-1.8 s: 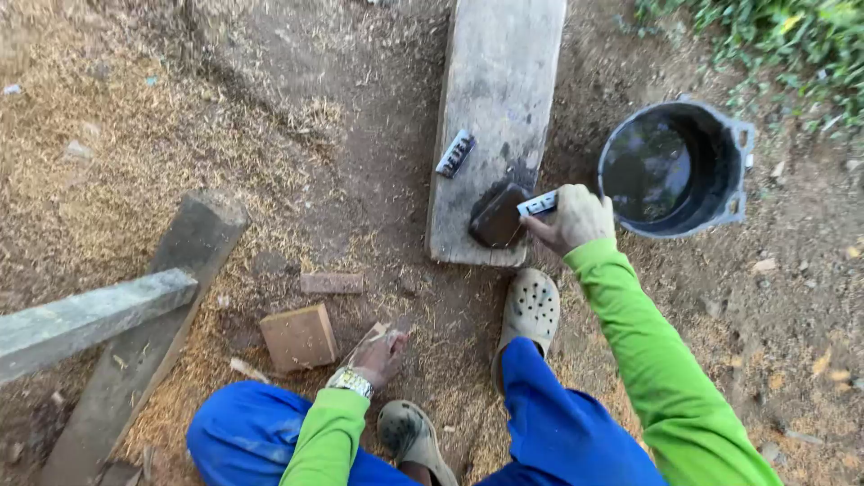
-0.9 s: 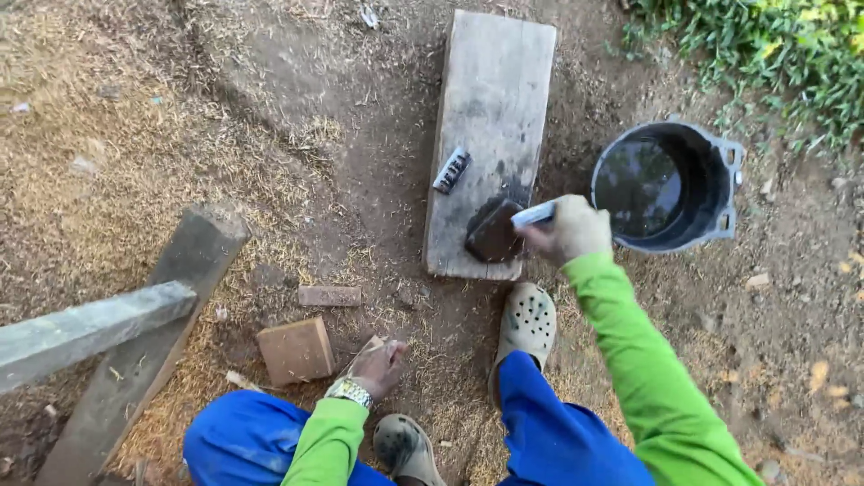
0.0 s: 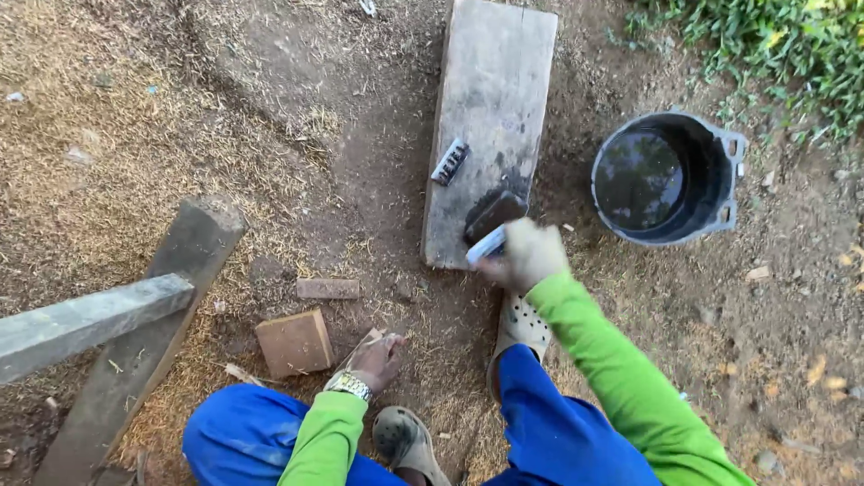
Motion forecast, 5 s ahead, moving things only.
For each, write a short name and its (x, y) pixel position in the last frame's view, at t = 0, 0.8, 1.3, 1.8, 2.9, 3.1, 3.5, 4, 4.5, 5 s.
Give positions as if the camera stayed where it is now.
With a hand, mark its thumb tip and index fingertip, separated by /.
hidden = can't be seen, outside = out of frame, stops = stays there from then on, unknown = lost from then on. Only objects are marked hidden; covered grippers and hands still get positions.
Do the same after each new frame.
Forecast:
metal planer blade with black holder: (487, 246) (507, 233) (544, 229) (527, 263) (516, 272) (515, 274) (511, 275) (507, 278) (503, 279) (499, 280)
left hand: (397, 357)/(399, 343) (393, 352)/(397, 346) (406, 340)/(412, 328) (504, 258)/(509, 232) (500, 269)/(515, 244) (500, 273)/(517, 246) (499, 276)/(516, 248) stops
right hand: (479, 264)/(510, 241) (492, 253)/(532, 238) (569, 225)/(547, 224) (562, 250)/(509, 271) (548, 246)/(491, 271) (545, 246)/(489, 271) (541, 249)/(487, 274) (538, 250)/(486, 283) (535, 252)/(484, 279) (530, 253)/(484, 288)

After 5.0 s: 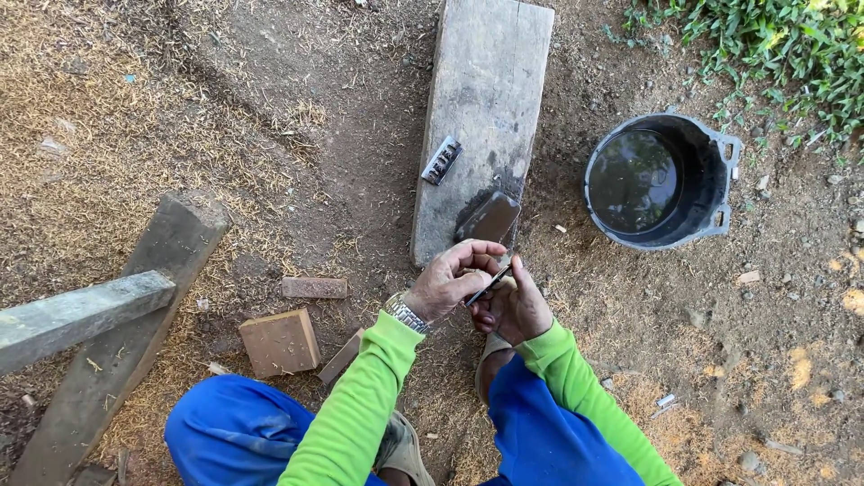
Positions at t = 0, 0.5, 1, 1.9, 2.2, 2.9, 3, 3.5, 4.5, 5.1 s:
metal planer blade with black holder: (489, 285) (487, 284) (483, 275) (480, 276) (492, 273) (617, 182) (610, 192) (515, 226) (505, 231) (518, 216)
left hand: (485, 279)/(500, 252) (485, 276)/(497, 251) (484, 265)/(484, 257) (476, 266)/(474, 258) (486, 261)/(484, 255) (398, 326)/(406, 314) (397, 362)/(390, 365) (397, 362)/(396, 363) (390, 378)/(390, 363) (386, 378)/(386, 358)
right hand: (521, 256)/(474, 291) (519, 257)/(472, 291) (513, 256)/(472, 282) (480, 304)/(495, 247) (493, 302)/(503, 242) (605, 203)/(641, 169) (603, 205)/(636, 175) (503, 253)/(542, 203) (497, 248)/(534, 214) (510, 232)/(546, 208)

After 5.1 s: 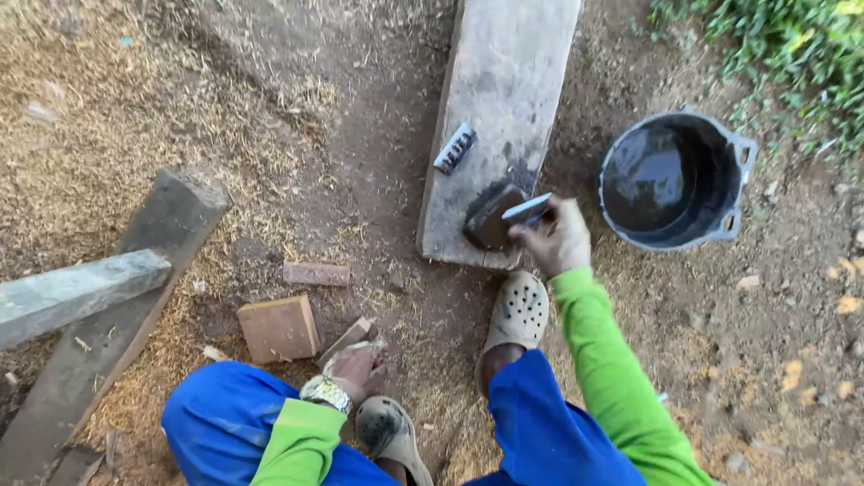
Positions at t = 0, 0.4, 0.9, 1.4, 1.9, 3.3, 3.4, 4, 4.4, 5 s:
metal planer blade with black holder: (528, 211) (502, 237) (509, 221) (524, 216) (504, 237) (494, 246) (519, 226) (522, 228) (500, 237) (502, 239)
right hand: (519, 226)/(557, 204) (492, 257)/(522, 217) (501, 243)/(530, 213) (506, 252)/(530, 227) (491, 269)/(518, 224) (488, 268)/(512, 222) (498, 261)/(524, 223) (503, 258)/(528, 220) (500, 252)/(528, 216) (494, 264)/(522, 221)

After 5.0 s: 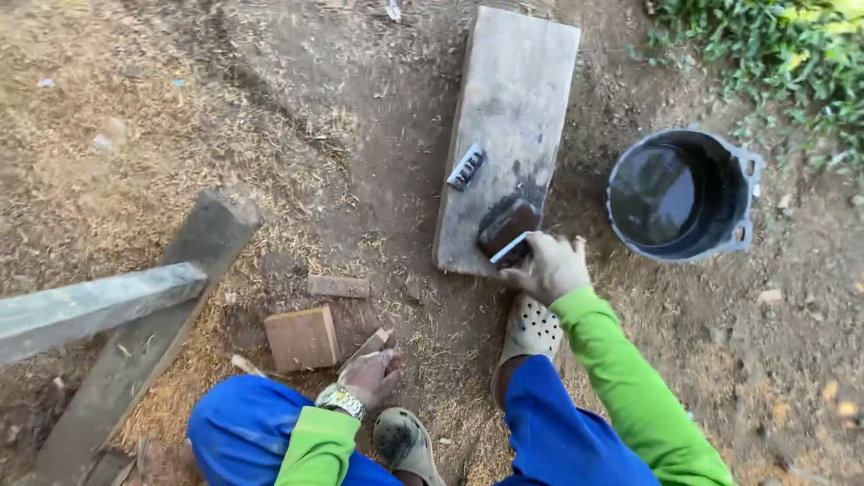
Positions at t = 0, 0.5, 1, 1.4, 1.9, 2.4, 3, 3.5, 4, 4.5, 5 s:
metal planer blade with black holder: (512, 250) (523, 225) (539, 224) (536, 225) (549, 222) (526, 239) (539, 232) (539, 233) (539, 227) (553, 214) (523, 240)
right hand: (505, 273)/(531, 232) (517, 250)/(546, 226) (519, 254)/(549, 228) (525, 245)/(555, 217) (527, 256)/(559, 226) (516, 264)/(542, 226) (521, 259)/(552, 231) (526, 248)/(565, 225) (533, 238)/(571, 224) (532, 239)/(573, 217) (513, 268)/(534, 227)

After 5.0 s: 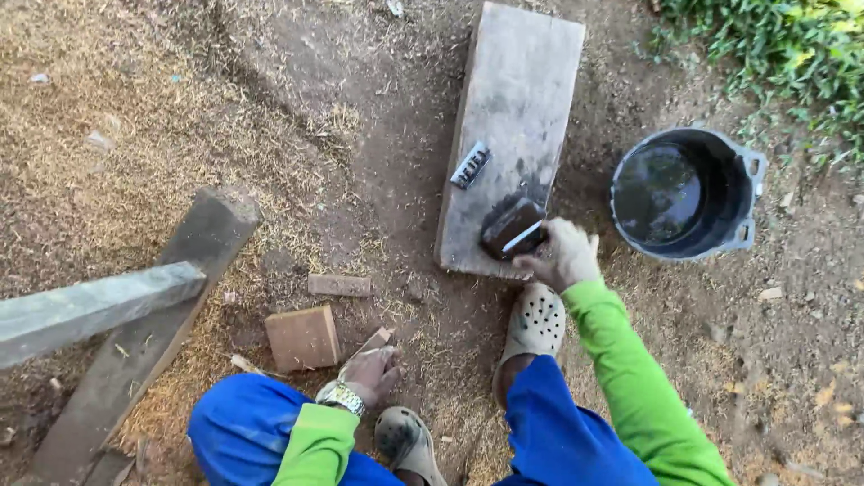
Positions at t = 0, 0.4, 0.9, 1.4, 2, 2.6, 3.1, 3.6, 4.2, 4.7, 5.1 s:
metal planer blade with black holder: (524, 239) (529, 228) (534, 229) (532, 232) (541, 221) (546, 217) (545, 229) (603, 187) (644, 209) (525, 241) (530, 229)
right hand: (514, 267)/(535, 226) (523, 255)/(549, 220) (521, 265)/(547, 218) (524, 267)/(539, 227) (528, 259)/(553, 226) (534, 254)/(559, 229) (530, 266)/(554, 228) (585, 207)/(625, 183) (636, 220)/(674, 211) (520, 270)/(545, 218) (521, 261)/(545, 214)

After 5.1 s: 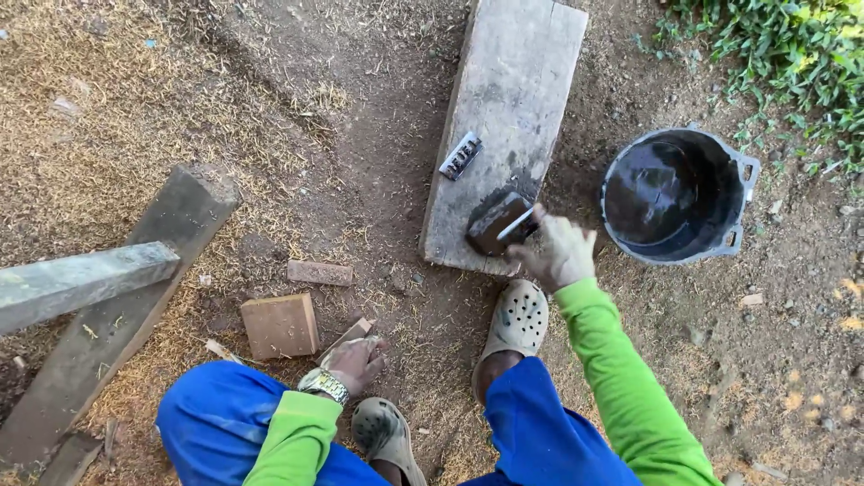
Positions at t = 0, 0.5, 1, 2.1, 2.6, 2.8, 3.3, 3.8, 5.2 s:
metal planer blade with black holder: (518, 225) (518, 231) (494, 258) (524, 222) (520, 238) (497, 250) (528, 216) (518, 241) (510, 241)
right hand: (508, 258)/(535, 210) (509, 258)/(533, 210) (496, 279)/(514, 232) (508, 264)/(531, 236) (509, 266)/(526, 228) (499, 272)/(519, 235) (512, 258)/(528, 233) (512, 267)/(531, 229) (511, 260)/(534, 223)

